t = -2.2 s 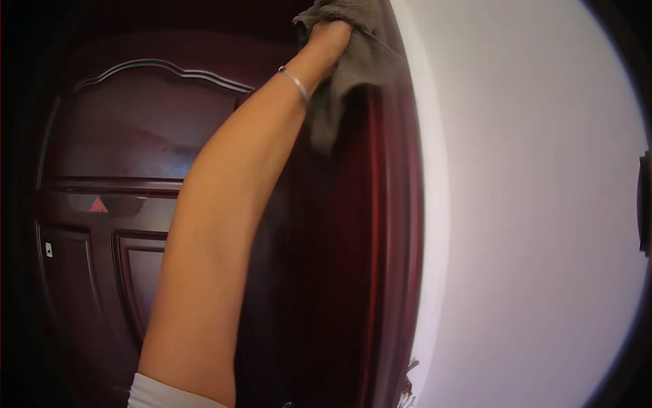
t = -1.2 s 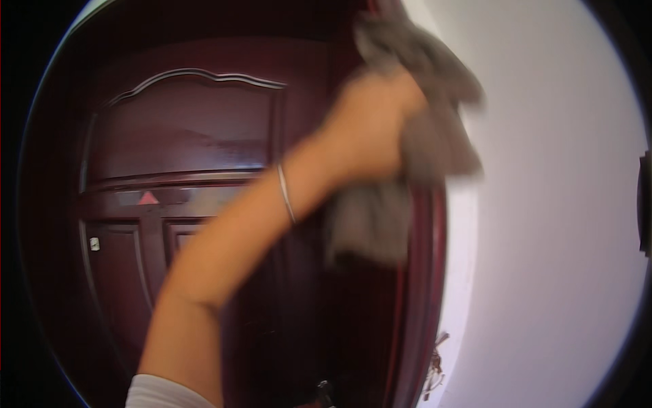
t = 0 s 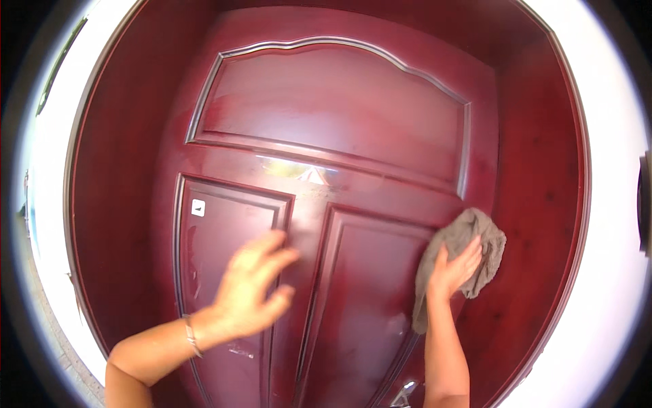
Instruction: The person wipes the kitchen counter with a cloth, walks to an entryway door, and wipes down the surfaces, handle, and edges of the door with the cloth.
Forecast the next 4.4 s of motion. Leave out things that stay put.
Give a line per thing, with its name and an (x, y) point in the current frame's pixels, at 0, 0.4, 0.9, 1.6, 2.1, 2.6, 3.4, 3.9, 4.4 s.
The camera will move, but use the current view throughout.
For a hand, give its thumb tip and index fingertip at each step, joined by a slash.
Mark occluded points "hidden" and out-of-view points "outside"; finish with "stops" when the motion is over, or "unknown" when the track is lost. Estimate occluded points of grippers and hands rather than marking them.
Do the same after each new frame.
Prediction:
gray-brown cleaning cloth: (461, 257) (487, 151) (501, 110) (204, 37) (168, 298) (172, 336) (83, 303) (43, 213) outside
left hand: (283, 290)/(291, 254) (139, 268)/(135, 238) (94, 276)/(77, 256) unknown
right hand: (445, 249)/(479, 237) (471, 137)/(495, 123) (481, 82)/(499, 82) (137, 17)/outside (100, 272)/(77, 198) (151, 341)/(144, 322) (68, 318)/(69, 290) (31, 197)/(44, 156) (122, 405)/(119, 394)

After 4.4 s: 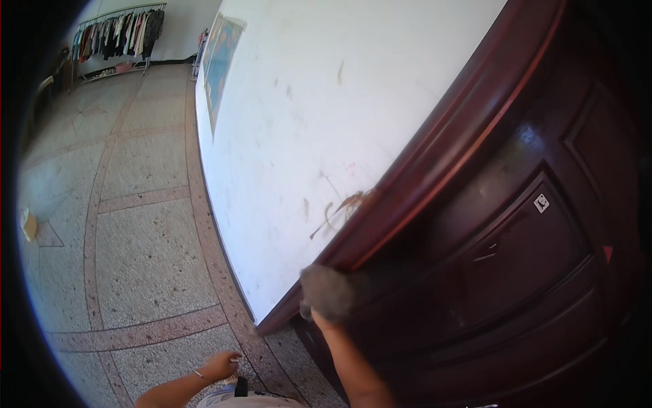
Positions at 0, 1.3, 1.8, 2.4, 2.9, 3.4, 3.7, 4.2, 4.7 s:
gray-brown cleaning cloth: (327, 293) (552, 28) (520, 139) (432, 250) (485, 205) (549, 278) (527, 213) (549, 242) (538, 204)
left hand: (238, 364)/(242, 358) (240, 352)/(240, 346) (241, 349)/(244, 343) (253, 363)/(257, 358) (272, 360)/(276, 355) (243, 356)/(245, 352) (262, 348)/(264, 344) (230, 362)/(232, 355) (275, 362)/(277, 358)
right hand: (317, 282)/(320, 269) outside (514, 122)/(523, 111) (424, 238)/(431, 227) (472, 199)/(489, 176) (543, 258)/(565, 261) (519, 202)/(540, 187) (532, 218)/(553, 208) (537, 191)/(549, 174)

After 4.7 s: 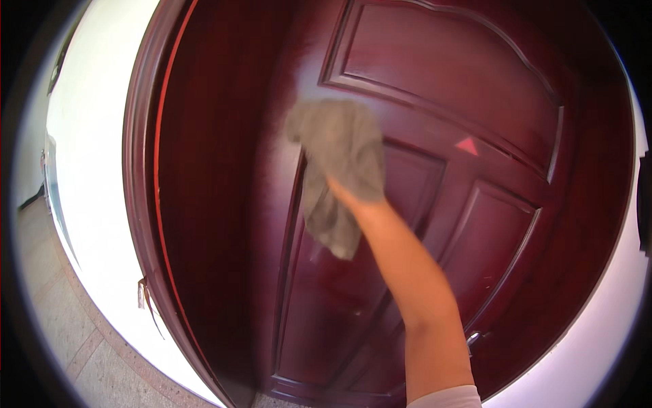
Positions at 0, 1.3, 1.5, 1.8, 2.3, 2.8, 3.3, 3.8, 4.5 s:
gray-brown cleaning cloth: (336, 165) (529, 198) (547, 226) (503, 232) (518, 233) (513, 238) (549, 191) (504, 182) (538, 112)
left hand: outside outside outside outside outside outside (324, 402)/(324, 400) (345, 385)/(344, 384) (343, 358)/(343, 358)
right hand: (325, 153)/(331, 125) (524, 183)/(542, 168) (537, 209)/(556, 201) (489, 228)/(499, 209) (496, 217)/(513, 205) (497, 221)/(509, 215) (540, 169)/(555, 160) (503, 170)/(512, 145) (532, 79)/(547, 78)

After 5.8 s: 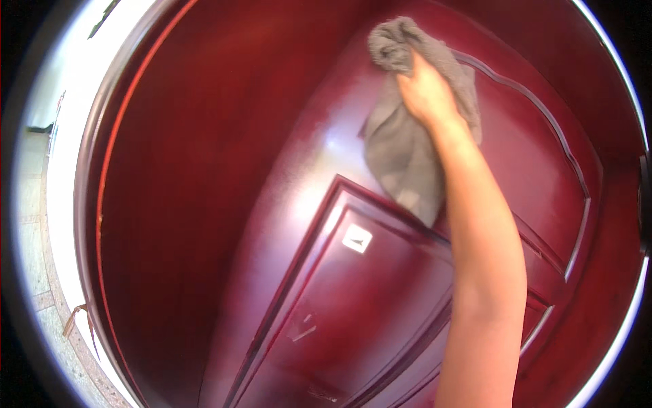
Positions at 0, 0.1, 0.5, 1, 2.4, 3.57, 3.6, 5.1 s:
gray-brown cleaning cloth: (416, 107) (410, 123) (406, 197) (532, 269) (540, 344) outside outside outside
right hand: (401, 74)/(411, 44) (394, 88)/(407, 54) (385, 176)/(394, 143) (526, 254)/(550, 231) (539, 328)/(557, 326) outside outside outside

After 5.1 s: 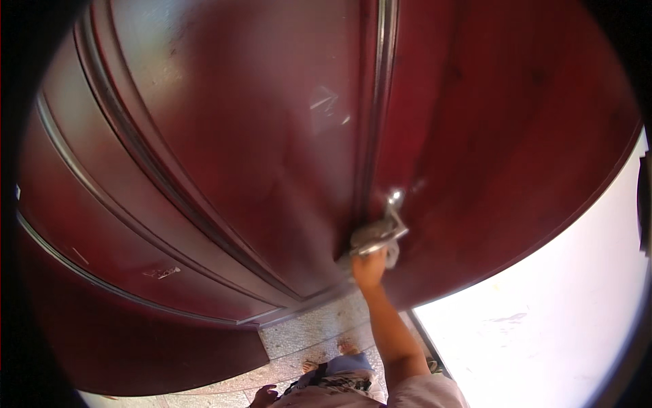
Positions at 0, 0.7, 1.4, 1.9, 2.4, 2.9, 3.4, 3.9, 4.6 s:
gray-brown cleaning cloth: (373, 245) (448, 249) (273, 255) (127, 133) (253, 270) (151, 248) (99, 231) (82, 256) (73, 258)
left hand: (266, 390)/(266, 385) (272, 402)/(272, 397) (293, 404)/(291, 400) outside outside outside outside outside outside
right hand: (357, 256)/(366, 240) (469, 258)/(471, 218) (268, 269)/(262, 258) (127, 141)/(74, 93) (255, 258)/(221, 263) (137, 241)/(104, 246) (81, 214)/(64, 226) (74, 254)/(53, 270) (73, 253)/(44, 262)

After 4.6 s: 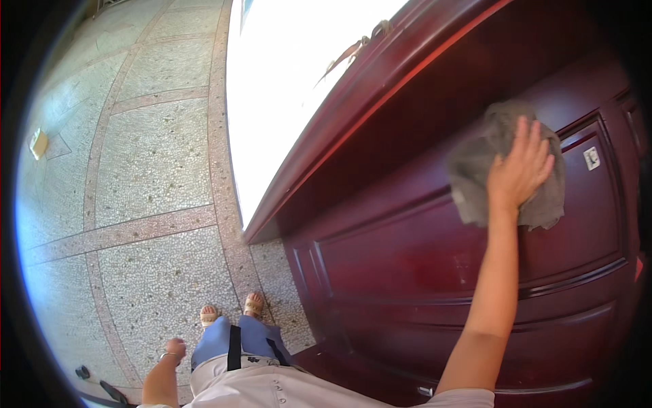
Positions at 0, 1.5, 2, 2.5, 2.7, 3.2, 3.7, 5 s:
gray-brown cleaning cloth: (506, 168) (315, 236) (373, 222) (371, 222) (374, 208) (307, 209) (293, 208) (275, 236)
left hand: (180, 345)/(181, 342) (273, 216)/(262, 196) (274, 216)/(264, 198) (276, 213)/(269, 198) (274, 216)/(267, 199) stops
right hand: (501, 158)/(517, 118) (315, 228)/(316, 222) (360, 203)/(363, 192) (372, 206)/(371, 193) (363, 180)/(389, 184) (295, 205)/(312, 200) (272, 210)/(286, 197) (292, 231)/(295, 232)

